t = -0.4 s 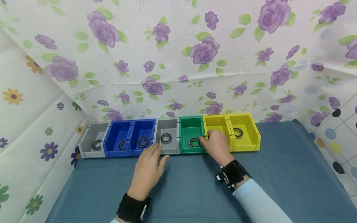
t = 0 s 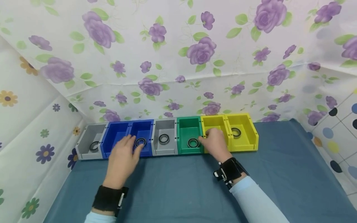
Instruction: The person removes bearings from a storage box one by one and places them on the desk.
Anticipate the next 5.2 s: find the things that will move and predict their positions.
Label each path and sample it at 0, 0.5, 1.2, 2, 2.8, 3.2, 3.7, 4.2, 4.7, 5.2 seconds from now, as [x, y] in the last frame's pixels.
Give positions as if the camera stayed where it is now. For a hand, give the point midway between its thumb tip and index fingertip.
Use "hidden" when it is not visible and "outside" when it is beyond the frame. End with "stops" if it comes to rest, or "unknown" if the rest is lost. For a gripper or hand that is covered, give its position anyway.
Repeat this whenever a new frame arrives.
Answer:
black ring bearing: [95, 147] [95, 147] [95, 147] [96, 144] [96, 144] [93, 140] [94, 135] [115, 147] [126, 165] [129, 172]
left hand: [138, 140] [98, 130] [97, 138] [99, 145] [100, 144] [96, 137] [99, 131] [119, 143] [131, 160] [133, 168]

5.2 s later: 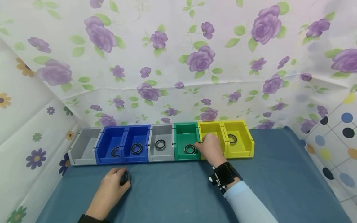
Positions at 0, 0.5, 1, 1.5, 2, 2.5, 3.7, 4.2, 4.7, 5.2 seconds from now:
left hand: [129, 174] [130, 176] [129, 176] [127, 168] [115, 146] [114, 144] [118, 147] stops

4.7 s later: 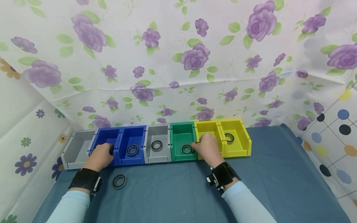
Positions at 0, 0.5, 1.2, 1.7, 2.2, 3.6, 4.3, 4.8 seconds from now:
black ring bearing: [112, 150] [111, 150] [108, 148] [107, 147] [115, 146] [134, 170] [138, 176] [139, 177]
left hand: [114, 150] [113, 149] [109, 145] [111, 143] [119, 143] [138, 166] [141, 172] [142, 174]

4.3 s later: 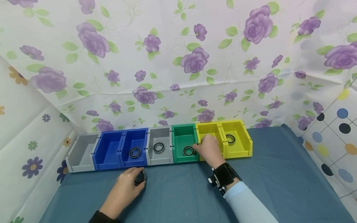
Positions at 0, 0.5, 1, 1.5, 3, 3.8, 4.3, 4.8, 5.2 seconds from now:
left hand: [144, 173] [144, 176] [145, 177] [145, 178] [140, 140] [142, 146] [140, 148] stops

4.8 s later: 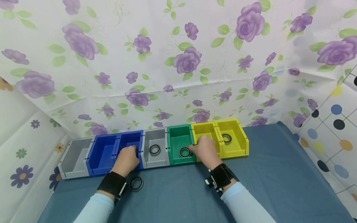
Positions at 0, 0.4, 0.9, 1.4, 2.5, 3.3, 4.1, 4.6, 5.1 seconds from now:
black ring bearing: hidden [136, 152] [136, 153] [134, 152] [126, 146] [130, 147] [143, 158] [152, 168] [155, 175]
left hand: [136, 152] [136, 153] [135, 153] [136, 153] [129, 142] [133, 144] [147, 155] [156, 167] [158, 172]

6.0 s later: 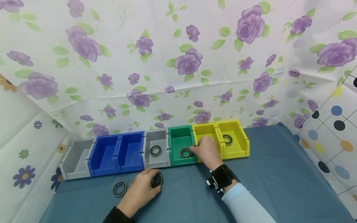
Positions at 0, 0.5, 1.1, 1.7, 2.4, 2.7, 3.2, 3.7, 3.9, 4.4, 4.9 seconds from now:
left hand: [159, 176] [160, 177] [160, 177] [157, 155] [161, 142] [162, 143] [162, 145] [162, 147] [162, 147] [161, 149] [162, 152]

